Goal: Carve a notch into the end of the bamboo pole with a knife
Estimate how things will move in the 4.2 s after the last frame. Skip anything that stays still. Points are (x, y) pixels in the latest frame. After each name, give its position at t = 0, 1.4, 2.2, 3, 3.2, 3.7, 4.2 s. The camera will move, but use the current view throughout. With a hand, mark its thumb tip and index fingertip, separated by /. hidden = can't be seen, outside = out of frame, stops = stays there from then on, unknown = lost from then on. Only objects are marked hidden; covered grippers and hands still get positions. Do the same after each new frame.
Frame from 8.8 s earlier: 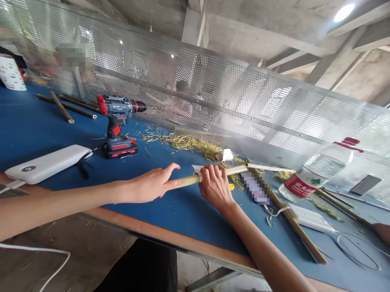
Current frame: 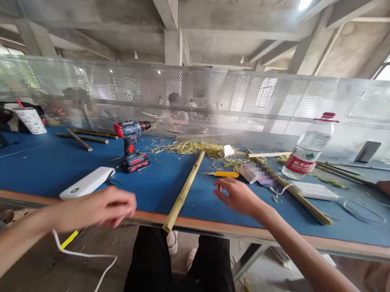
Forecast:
green bamboo pole: (186, 188) (181, 196) stops
yellow utility knife: (224, 174) (213, 171) (215, 166) (215, 169) stops
left hand: (156, 192)/(148, 199) (200, 178)/(197, 173) (199, 176)/(196, 173) (201, 177)/(197, 176) stops
right hand: (215, 191)/(214, 190) (210, 172)/(206, 170) (213, 167)/(209, 166) (210, 170)/(209, 168) (210, 169)/(207, 168) stops

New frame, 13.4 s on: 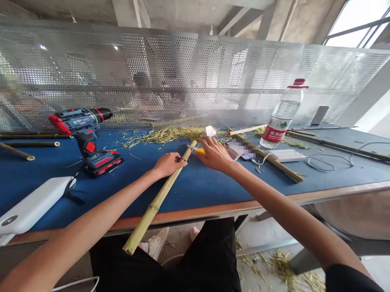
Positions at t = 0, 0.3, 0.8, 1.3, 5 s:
green bamboo pole: (166, 188) (165, 190) (164, 197) (164, 196) (161, 182)
yellow utility knife: (201, 151) (200, 153) (200, 158) (205, 149) (198, 138)
right hand: (197, 154)/(197, 144) (200, 155)/(201, 153) (197, 158)/(198, 158) (203, 149)/(205, 149) (203, 159)/(200, 147)

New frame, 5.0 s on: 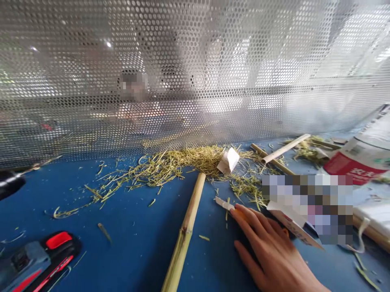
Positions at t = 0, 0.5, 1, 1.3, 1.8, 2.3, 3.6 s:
green bamboo pole: (180, 255) (180, 255) (180, 255) (180, 255) (180, 255) (180, 255) outside
yellow utility knife: (236, 212) (241, 220) (235, 227) (240, 229) (239, 237) (239, 239) (232, 229)
right hand: (242, 241)/(232, 213) (244, 225)/(237, 208) (240, 235)/(230, 221) (242, 239)/(233, 226) (241, 245)/(230, 231) (234, 246)/(232, 235) (227, 236)/(217, 220)

